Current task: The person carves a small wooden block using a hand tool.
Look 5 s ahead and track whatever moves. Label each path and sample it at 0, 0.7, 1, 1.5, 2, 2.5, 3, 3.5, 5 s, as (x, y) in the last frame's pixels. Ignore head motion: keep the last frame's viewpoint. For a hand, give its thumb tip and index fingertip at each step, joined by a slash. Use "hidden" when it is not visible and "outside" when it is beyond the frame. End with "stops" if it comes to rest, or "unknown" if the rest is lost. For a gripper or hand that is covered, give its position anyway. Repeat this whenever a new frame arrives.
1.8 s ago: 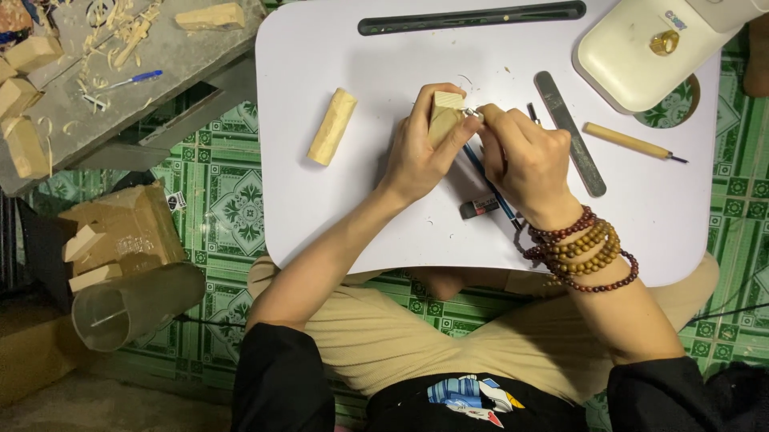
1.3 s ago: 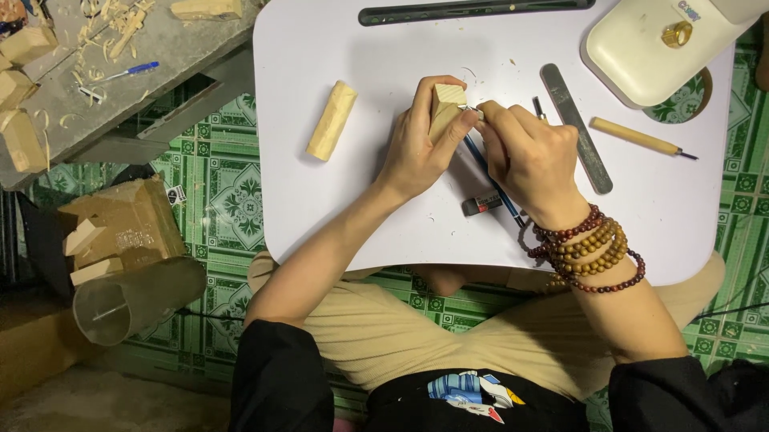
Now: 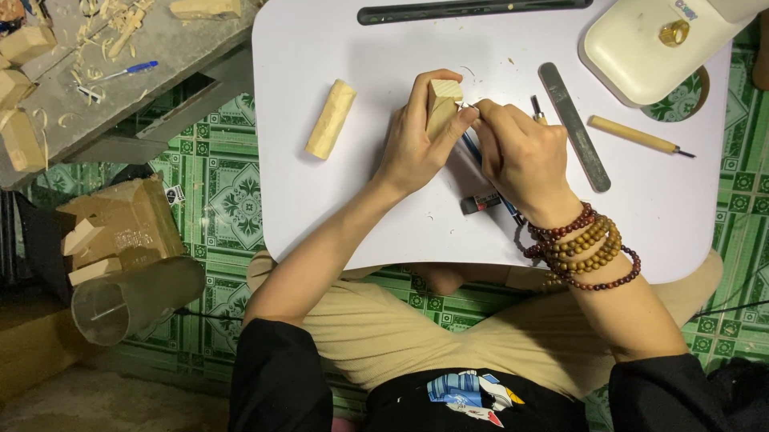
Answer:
left hand: (471, 111)/(456, 86) (466, 111)/(458, 83) (466, 111)/(453, 89) (473, 116)/(462, 96) (469, 115)/(453, 91) (469, 115)/(447, 110) (476, 121)/(458, 89) (471, 118)/(453, 98) (469, 115)/(462, 83)

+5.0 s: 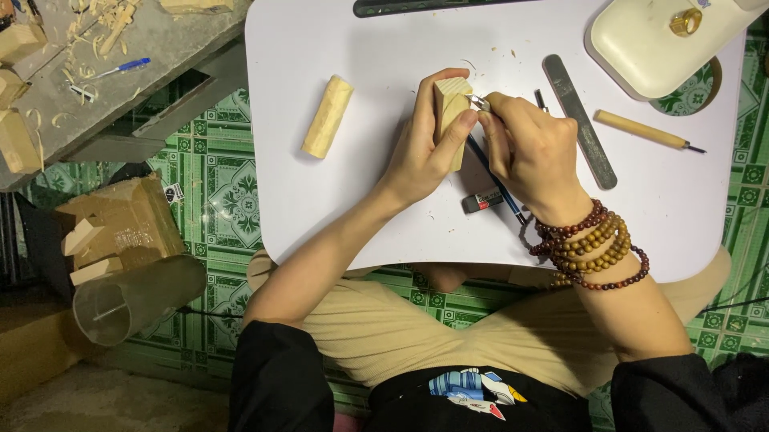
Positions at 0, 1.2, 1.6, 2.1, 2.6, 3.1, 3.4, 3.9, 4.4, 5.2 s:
left hand: (470, 113)/(463, 79) (467, 106)/(457, 107) (467, 115)/(460, 74) (469, 120)/(460, 82) (476, 115)/(467, 85) (471, 117)/(461, 87) (472, 119)/(461, 90) (473, 115)/(459, 90) (469, 112)/(455, 97) (473, 117)/(459, 89)
right hand: (490, 111)/(489, 106) (482, 113)/(483, 105) (482, 114)/(479, 111) (476, 118)/(473, 116) (481, 112)/(478, 108) (475, 119)/(472, 118) (477, 117)/(474, 117) (481, 120)/(480, 121) (485, 117)/(480, 128) (479, 122)/(478, 121)

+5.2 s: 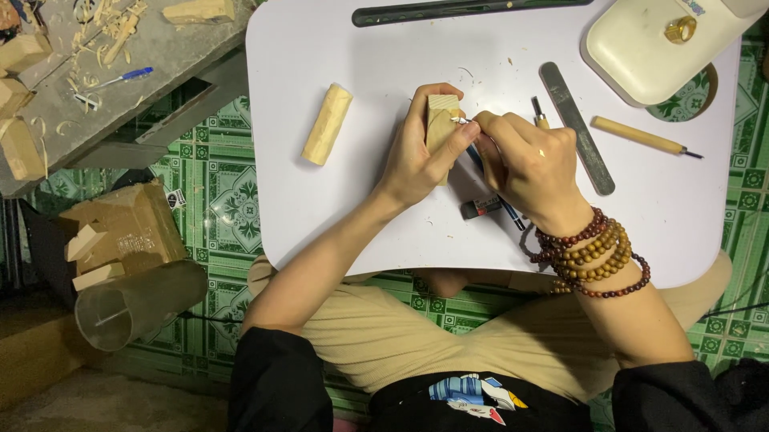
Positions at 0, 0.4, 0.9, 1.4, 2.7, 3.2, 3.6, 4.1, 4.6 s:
metal-tipped carving knife: (469, 122) (470, 122) (476, 112) (469, 119) (477, 120) (476, 117) (490, 107) (471, 118) (474, 117)
left hand: (472, 127)/(458, 100) (469, 125)/(459, 104) (474, 120)/(459, 105) (472, 122)/(458, 93) (425, 99)/(467, 95) (469, 120)/(462, 106) (434, 94)/(463, 100) (428, 85)/(461, 98) (421, 83)/(460, 99)
right hand: (478, 132)/(477, 131) (479, 130)/(475, 130) (485, 120)/(481, 115) (477, 131)/(474, 128) (477, 126)/(477, 118) (481, 127)/(479, 120) (490, 113)/(491, 110) (475, 127)/(473, 122) (475, 124)/(475, 123)

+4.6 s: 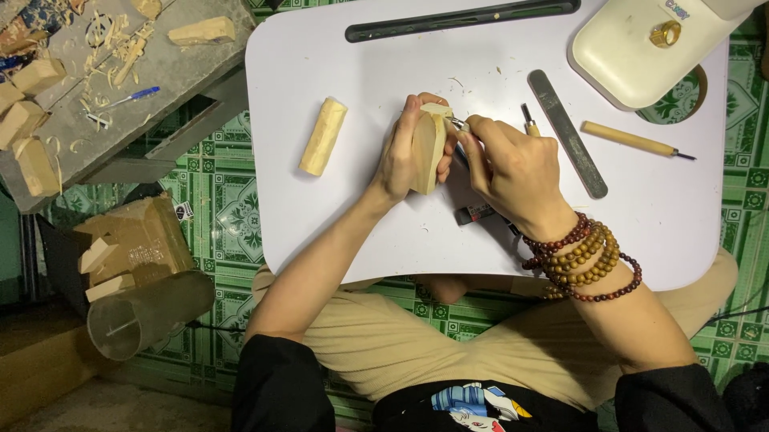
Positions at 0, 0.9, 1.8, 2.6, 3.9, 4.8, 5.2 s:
small rectangular wooden block: (429, 146) (432, 151) (438, 140) (436, 140) (434, 134) (436, 132) (436, 128)
left hand: (410, 96)/(450, 109) (414, 95)/(466, 117) (424, 106)/(459, 85) (430, 115)/(454, 86) (458, 128)/(455, 105) (457, 133)/(450, 86) (458, 128)/(455, 89)
right hand: (465, 133)/(466, 132) (465, 134)/(467, 130) (464, 132)/(476, 134) (462, 136)/(474, 142) stops

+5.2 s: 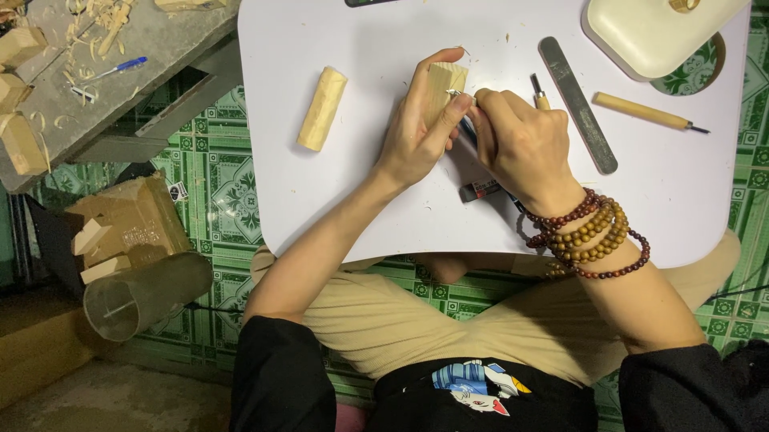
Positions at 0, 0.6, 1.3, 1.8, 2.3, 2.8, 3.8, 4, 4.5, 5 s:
small rectangular wooden block: (442, 97) (446, 105) (442, 100) (445, 103) (441, 106) (443, 99) (441, 101) (440, 103) (441, 114) (442, 106)
metal-tipped carving knife: (469, 98) (489, 72) (466, 100) (466, 98) (472, 90) (467, 98) (469, 93) (470, 83) (473, 89) (466, 96)
left hand: (467, 96)/(462, 55) (472, 96)/(472, 79) (466, 98)/(464, 57) (466, 95)/(472, 64) (469, 91)/(472, 83) (468, 101)/(462, 53) (467, 93)/(465, 72) (468, 89)/(463, 81) (432, 71)/(466, 75) (465, 98)/(466, 76)
right hand: (475, 103)/(486, 116) (494, 80)/(498, 88) (472, 104)/(482, 115) (472, 104)/(484, 117) (479, 95)/(485, 106) (472, 102)/(478, 111) (478, 97)/(476, 106) (482, 94)/(481, 106) (476, 95)/(482, 107) (474, 102)/(479, 113)

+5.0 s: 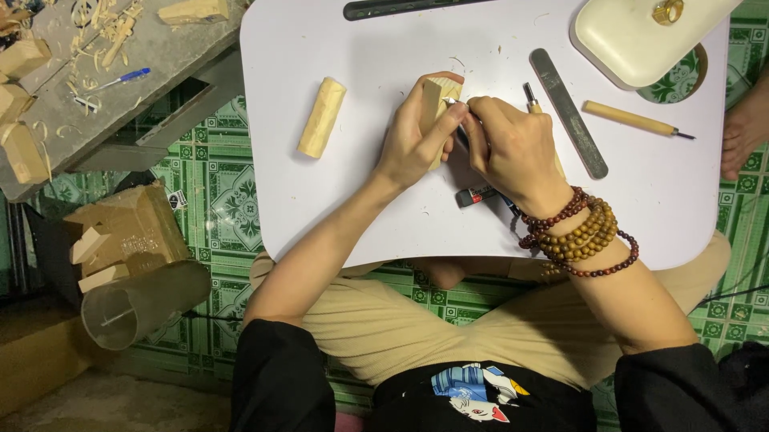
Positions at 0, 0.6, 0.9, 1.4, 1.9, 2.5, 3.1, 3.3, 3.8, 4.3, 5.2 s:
left hand: (461, 106)/(461, 85) (464, 101)/(467, 94) (463, 98)/(465, 102) (465, 105)/(462, 82) (449, 104)/(457, 83) (461, 108)/(458, 85) (461, 104)/(457, 90) (461, 105)/(457, 92) (459, 102)/(458, 100) (467, 97)/(452, 111) (462, 105)/(455, 108)

